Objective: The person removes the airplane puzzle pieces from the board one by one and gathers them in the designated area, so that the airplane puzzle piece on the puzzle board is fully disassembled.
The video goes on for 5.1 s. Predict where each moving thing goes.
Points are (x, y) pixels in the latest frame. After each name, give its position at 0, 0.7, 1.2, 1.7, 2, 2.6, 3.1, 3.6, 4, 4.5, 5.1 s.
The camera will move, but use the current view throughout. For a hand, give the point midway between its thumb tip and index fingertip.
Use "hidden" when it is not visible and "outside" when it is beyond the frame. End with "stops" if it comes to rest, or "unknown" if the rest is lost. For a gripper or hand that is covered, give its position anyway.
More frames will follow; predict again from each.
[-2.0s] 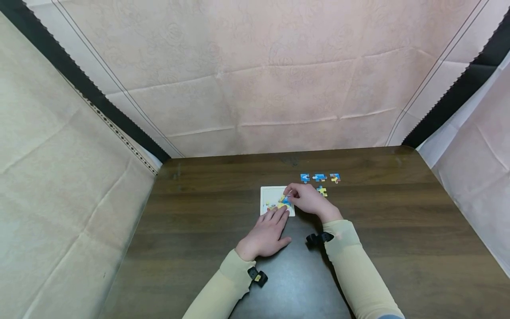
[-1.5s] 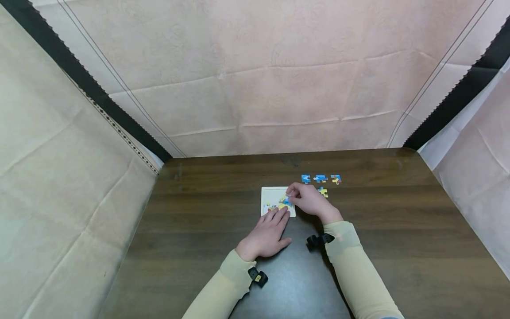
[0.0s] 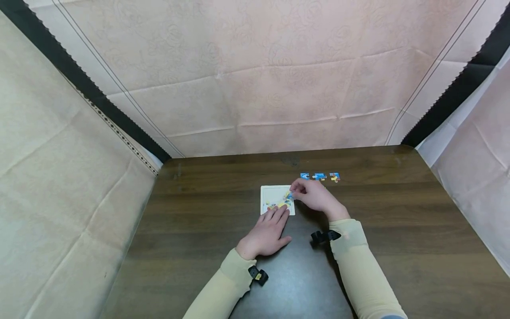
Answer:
blue and yellow puzzle piece: (289, 197) (326, 189) (338, 190) stops
right hand: (290, 193) (327, 186) (339, 186) (338, 187) (336, 192) (337, 191) (336, 191) (337, 189) (305, 189) (289, 203) (288, 204)

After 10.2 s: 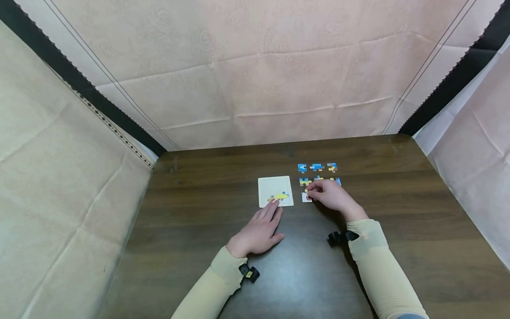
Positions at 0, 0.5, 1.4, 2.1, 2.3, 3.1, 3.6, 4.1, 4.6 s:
right hand: (306, 193) (306, 198) (306, 200) (306, 199) (306, 199) (306, 198) (287, 191) (282, 195) (281, 193)

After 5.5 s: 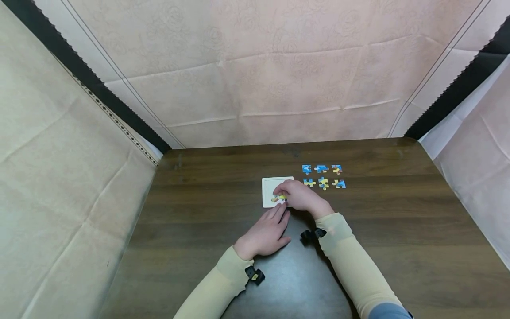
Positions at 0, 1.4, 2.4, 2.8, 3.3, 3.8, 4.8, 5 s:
white and yellow edge puzzle piece: (278, 199) (278, 199) (282, 191) (301, 188) (324, 195) (327, 197) stops
right hand: (276, 195) (275, 196) (281, 187) (300, 185) (322, 188) (325, 193) (325, 199) (324, 199)

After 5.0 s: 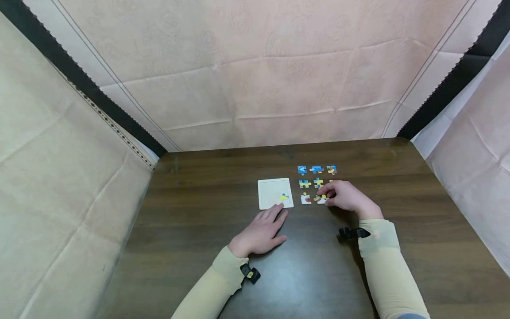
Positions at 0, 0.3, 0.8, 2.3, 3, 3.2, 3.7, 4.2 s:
right hand: (320, 199) (319, 198) (320, 198) (283, 199) (284, 199) (283, 199) (283, 199) (284, 194)

